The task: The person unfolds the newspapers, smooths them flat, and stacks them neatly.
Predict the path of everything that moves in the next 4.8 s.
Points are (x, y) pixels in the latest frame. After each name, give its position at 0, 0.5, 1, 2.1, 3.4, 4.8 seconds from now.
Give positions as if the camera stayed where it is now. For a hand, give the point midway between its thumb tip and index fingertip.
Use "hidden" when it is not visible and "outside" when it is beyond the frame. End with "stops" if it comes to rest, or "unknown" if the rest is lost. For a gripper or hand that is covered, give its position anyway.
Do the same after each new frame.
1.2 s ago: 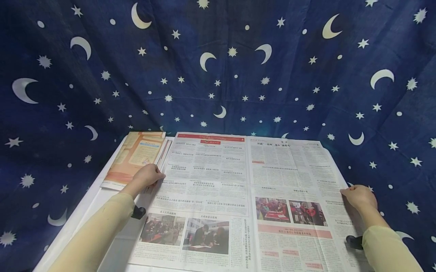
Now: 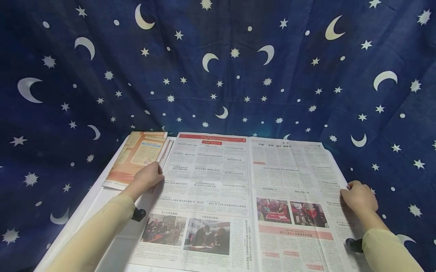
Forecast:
newspaper with orange back page: (140, 159) (140, 159) (140, 159) (141, 160) (156, 144) (238, 161)
left hand: (161, 177) (169, 164) (147, 168) (113, 171) (128, 151) (218, 177)
right hand: (353, 190) (308, 171) (223, 185) (157, 180) (165, 160) (255, 169)

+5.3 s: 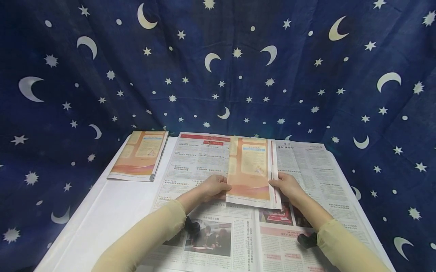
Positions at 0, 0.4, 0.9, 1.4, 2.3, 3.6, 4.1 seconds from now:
right hand: (272, 179) (273, 182) (272, 184) (271, 185) (277, 187) (274, 183) (259, 177)

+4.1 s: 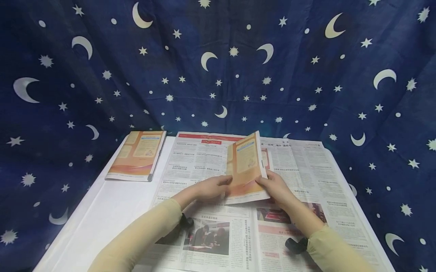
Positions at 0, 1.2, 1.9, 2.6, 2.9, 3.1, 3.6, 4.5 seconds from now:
newspaper with orange back page: (247, 170) (228, 171) (228, 172) (229, 173) (231, 174) (232, 179) (234, 186) (235, 186)
left hand: (233, 183) (201, 161) (189, 169) (187, 175) (188, 178) (189, 184) (187, 194) (187, 185)
right hand: (256, 176) (216, 183) (277, 170) (280, 175) (277, 181) (279, 185) (282, 194) (283, 191)

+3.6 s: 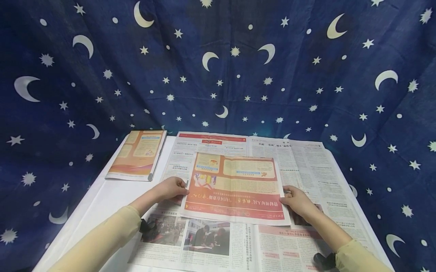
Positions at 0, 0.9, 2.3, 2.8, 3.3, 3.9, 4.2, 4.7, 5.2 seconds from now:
newspaper with orange back page: (235, 187) (235, 187) (235, 187) (236, 187) (236, 186) (236, 185) (236, 185) (236, 184) (236, 173)
left hand: (187, 194) (188, 185) (192, 188) (194, 188) (194, 182) (193, 183) (191, 187) (192, 170) (198, 159)
right hand: (283, 194) (284, 192) (282, 191) (285, 192) (279, 195) (276, 183) (276, 190) (276, 174) (280, 157)

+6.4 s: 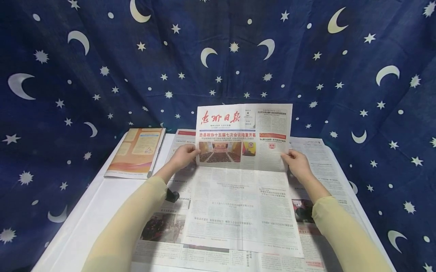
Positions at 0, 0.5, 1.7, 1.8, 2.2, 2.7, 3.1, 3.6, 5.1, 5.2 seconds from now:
newspaper with orange back page: (243, 174) (250, 183) (265, 193) (265, 193) (265, 194) (265, 195) (266, 195) (267, 196) stops
left hand: (200, 153) (208, 161) (222, 168) (222, 169) (223, 165) (259, 197) unknown
right hand: (285, 154) (291, 160) (307, 176) (308, 176) (308, 177) (310, 172) (312, 176) (308, 175) (292, 182) (290, 182)

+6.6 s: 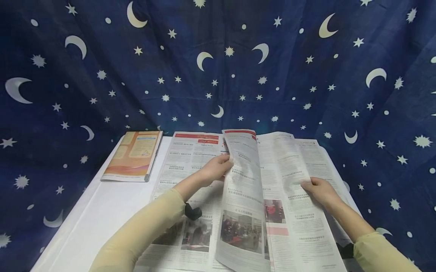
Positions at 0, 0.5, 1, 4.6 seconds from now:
newspaper with orange back page: (266, 196) (249, 196) (244, 194) (246, 196)
left hand: (237, 161) (196, 152) (171, 158) (156, 179)
right hand: (304, 183) (313, 182) (327, 187) unknown

